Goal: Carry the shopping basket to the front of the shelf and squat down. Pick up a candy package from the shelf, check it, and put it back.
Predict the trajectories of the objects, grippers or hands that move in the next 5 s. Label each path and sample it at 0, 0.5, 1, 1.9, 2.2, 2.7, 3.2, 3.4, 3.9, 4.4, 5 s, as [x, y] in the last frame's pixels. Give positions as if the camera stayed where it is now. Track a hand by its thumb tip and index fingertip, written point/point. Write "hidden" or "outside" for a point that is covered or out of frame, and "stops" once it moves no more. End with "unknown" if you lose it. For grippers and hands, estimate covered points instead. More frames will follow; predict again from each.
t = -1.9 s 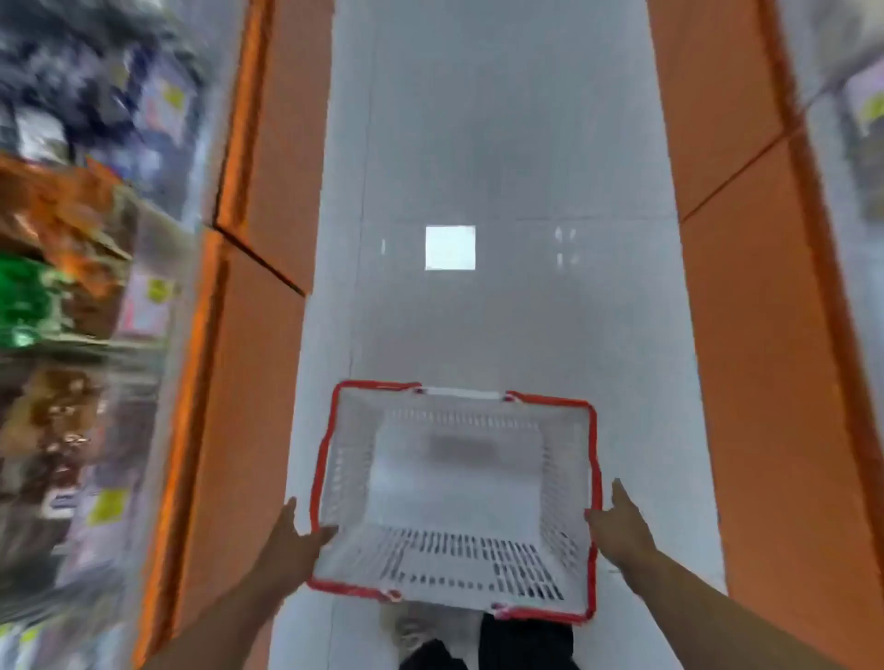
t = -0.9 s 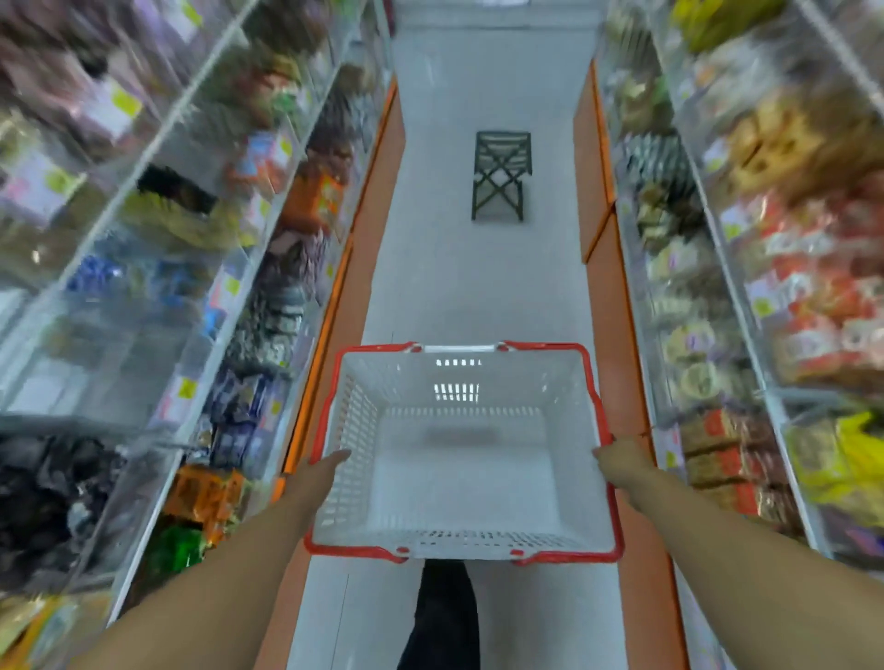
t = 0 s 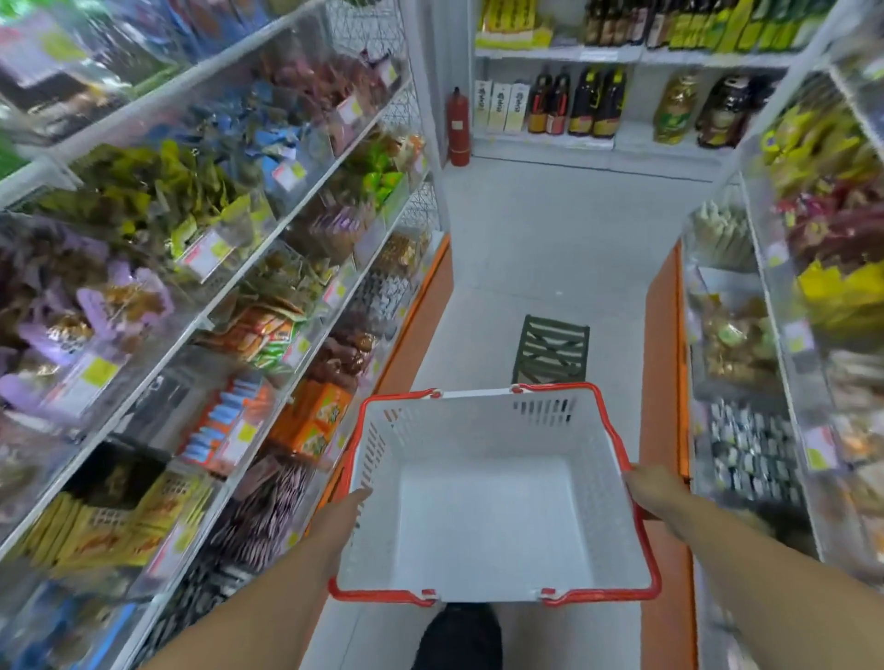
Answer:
white shopping basket with red rim: [490, 500] [488, 296] [477, 231] [435, 334] [442, 380] [441, 398] [440, 403] [440, 403] [433, 350] stops
small white candy packet: hidden hidden hidden hidden hidden hidden hidden hidden [380, 316] [378, 292] [376, 291]
left hand: [376, 494]/[372, 506] [405, 339]/[405, 355] [426, 310]/[431, 323] [419, 407]/[428, 423] [425, 444]/[427, 464] [419, 423]/[412, 434] [447, 394]/[431, 395] [438, 399]/[430, 403] [378, 307]/[381, 306] [385, 299]/[379, 304] [375, 323]/[378, 321]
right hand: [617, 468]/[618, 491] [565, 282]/[570, 297] [527, 212]/[520, 219] [455, 294]/[454, 300] [460, 342]/[458, 349] [453, 382]/[452, 385] [443, 365]/[437, 373] [429, 339]/[423, 346] [386, 312]/[381, 315] [375, 276]/[378, 278] [381, 272]/[378, 277]

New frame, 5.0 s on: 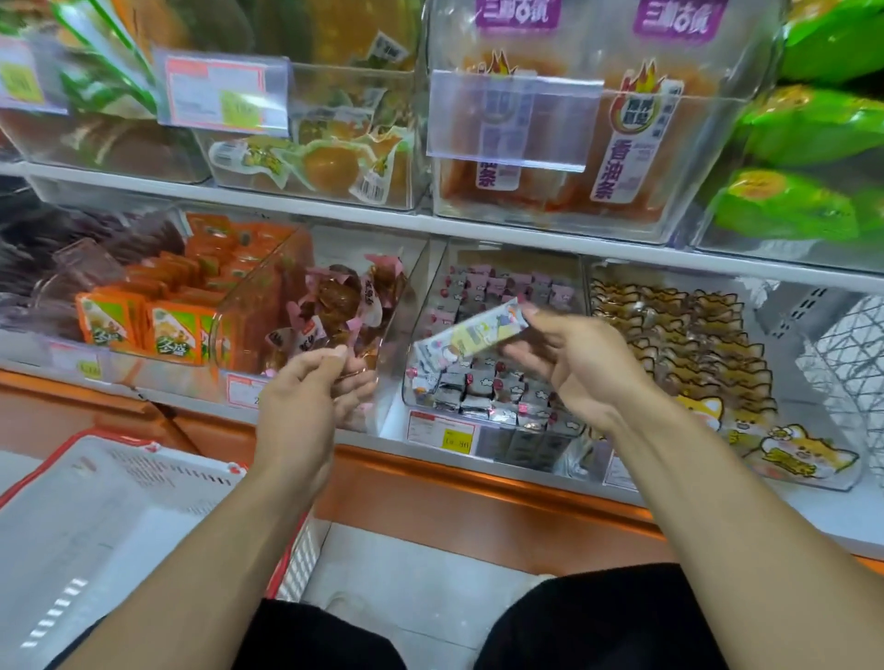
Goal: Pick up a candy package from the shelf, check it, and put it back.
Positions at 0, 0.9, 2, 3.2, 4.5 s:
small white candy packet: [470, 336] [428, 341] [443, 357] [423, 367] hidden
small white candy packet: hidden hidden hidden [446, 393] [465, 369]
left hand: [340, 348]/[351, 357] [395, 371]/[390, 348] [377, 360]/[368, 372] [437, 382]/[430, 341] [430, 387]/[417, 366]
right hand: [526, 318]/[513, 322] [462, 314]/[458, 331] [425, 366]/[461, 353] [444, 374]/[451, 381] [485, 325]/[487, 332]

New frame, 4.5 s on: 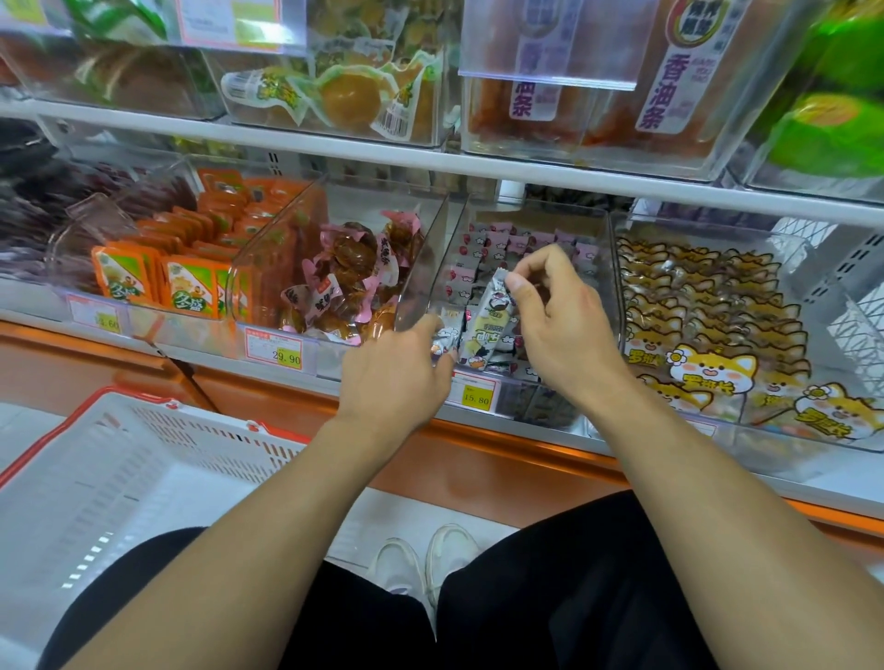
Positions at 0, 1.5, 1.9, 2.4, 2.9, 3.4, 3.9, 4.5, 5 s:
small white candy packet: [489, 321] [483, 351] [495, 318] [491, 317] [501, 325] [465, 351] hidden hidden hidden
small white candy packet: hidden hidden hidden hidden hidden hidden [504, 333] [493, 309] [484, 317]
left hand: [451, 342]/[437, 321] [460, 310]/[452, 314] [479, 344]/[484, 345] [437, 304]/[440, 372] [448, 361]/[446, 328] [443, 325]/[448, 323] [491, 399]/[475, 331] [446, 325]/[451, 326] [426, 307]/[427, 312]
right hand: [511, 274]/[512, 282] [483, 365]/[492, 328] [525, 300]/[516, 269] [516, 321]/[513, 287] [473, 324]/[513, 319] [460, 368]/[462, 336] [514, 301]/[515, 310] [546, 298]/[536, 303] [534, 281]/[520, 303]

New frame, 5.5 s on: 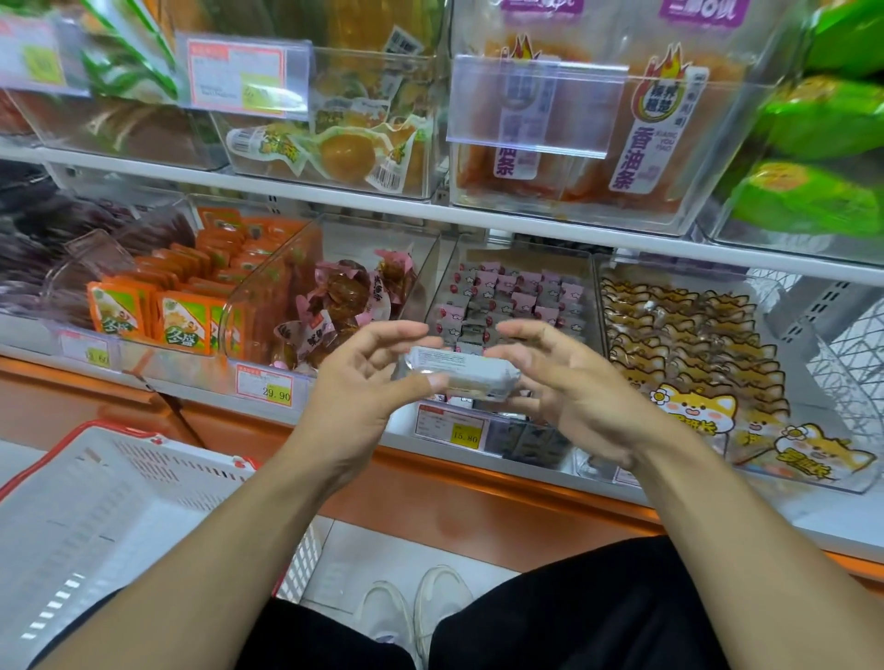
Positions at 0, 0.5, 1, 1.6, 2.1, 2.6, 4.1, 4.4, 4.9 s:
small white candy packet: [460, 372] [468, 372] [505, 355] hidden hidden hidden hidden hidden hidden
small white candy packet: hidden hidden hidden hidden [539, 341] [489, 338] [525, 347] [531, 372] hidden
left hand: [446, 383]/[424, 332] [448, 378]/[434, 346] [468, 420]/[469, 364] [508, 464]/[498, 377] [478, 380]/[477, 340] [414, 354]/[429, 360] [497, 428]/[483, 349] [490, 462]/[487, 373] [513, 480]/[519, 382]
right hand: [505, 355]/[490, 336] [483, 391]/[493, 381] [479, 371]/[509, 309] [502, 401]/[504, 386] [588, 303]/[588, 317] [550, 336]/[543, 333] [541, 339]/[565, 303] [535, 358]/[548, 336] [536, 401]/[528, 381]

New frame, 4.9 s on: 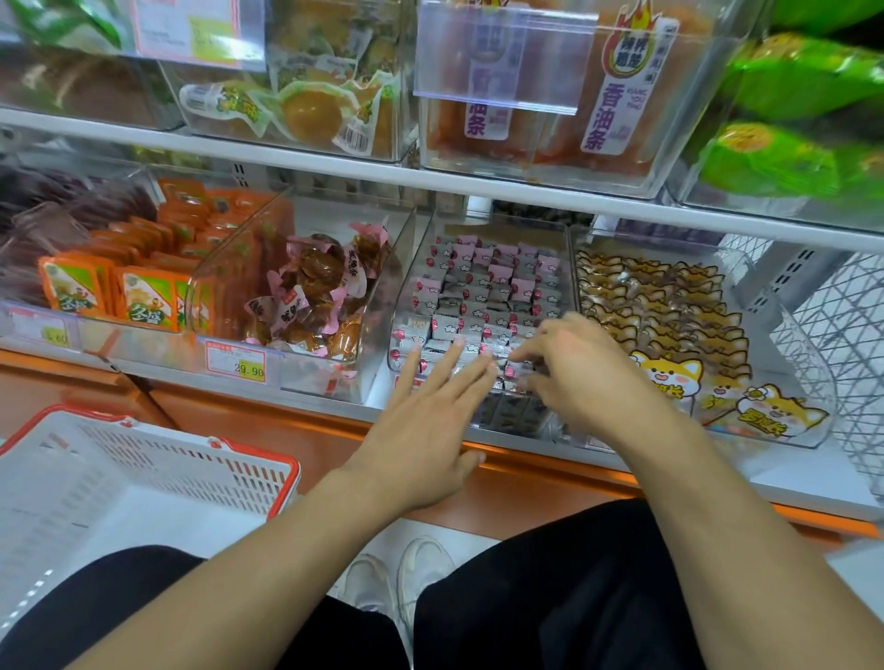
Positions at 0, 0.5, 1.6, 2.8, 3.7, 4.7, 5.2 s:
small white candy packet: hidden [531, 317] [448, 335] [559, 325] hidden hidden hidden
left hand: [489, 447]/[495, 352] [490, 403]/[482, 333] [378, 329]/[383, 321] [489, 382]/[485, 337] [525, 441]/[537, 350] [480, 325]/[492, 333] [475, 322]/[474, 328]
right hand: [512, 371]/[504, 351] [565, 287]/[564, 301] [512, 347]/[507, 350] [586, 306]/[591, 292] [544, 384]/[545, 373] [599, 320]/[583, 315] [600, 314]/[595, 317]

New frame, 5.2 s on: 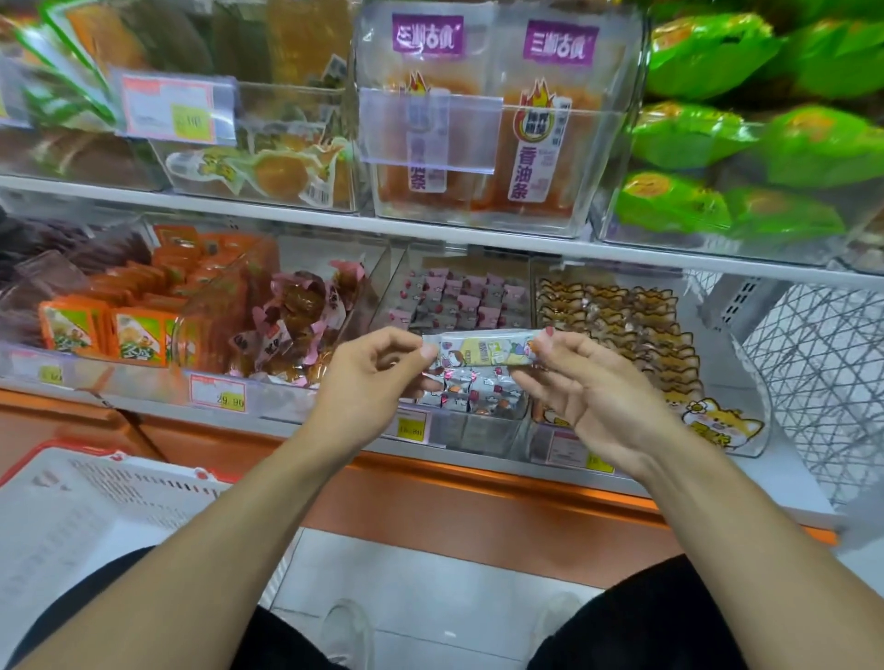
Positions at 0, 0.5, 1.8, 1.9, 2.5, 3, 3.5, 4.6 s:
small white candy packet: [481, 351] [470, 359] [521, 385] [517, 392] hidden hidden hidden hidden
small white candy packet: hidden hidden hidden hidden [478, 319] [456, 373] [455, 349] [515, 336]
left hand: [430, 349]/[430, 355] [427, 358]/[424, 324] [499, 382]/[504, 376] [494, 382]/[503, 382] [444, 297]/[445, 297] [435, 344]/[438, 349] [405, 350]/[398, 360] [450, 370]/[456, 363]
right hand: [538, 339]/[538, 341] [499, 385]/[516, 350] [501, 400]/[504, 370] [497, 397]/[497, 378] [515, 349]/[523, 355] [481, 347]/[473, 350] [502, 347]/[496, 346] [548, 319]/[553, 315]

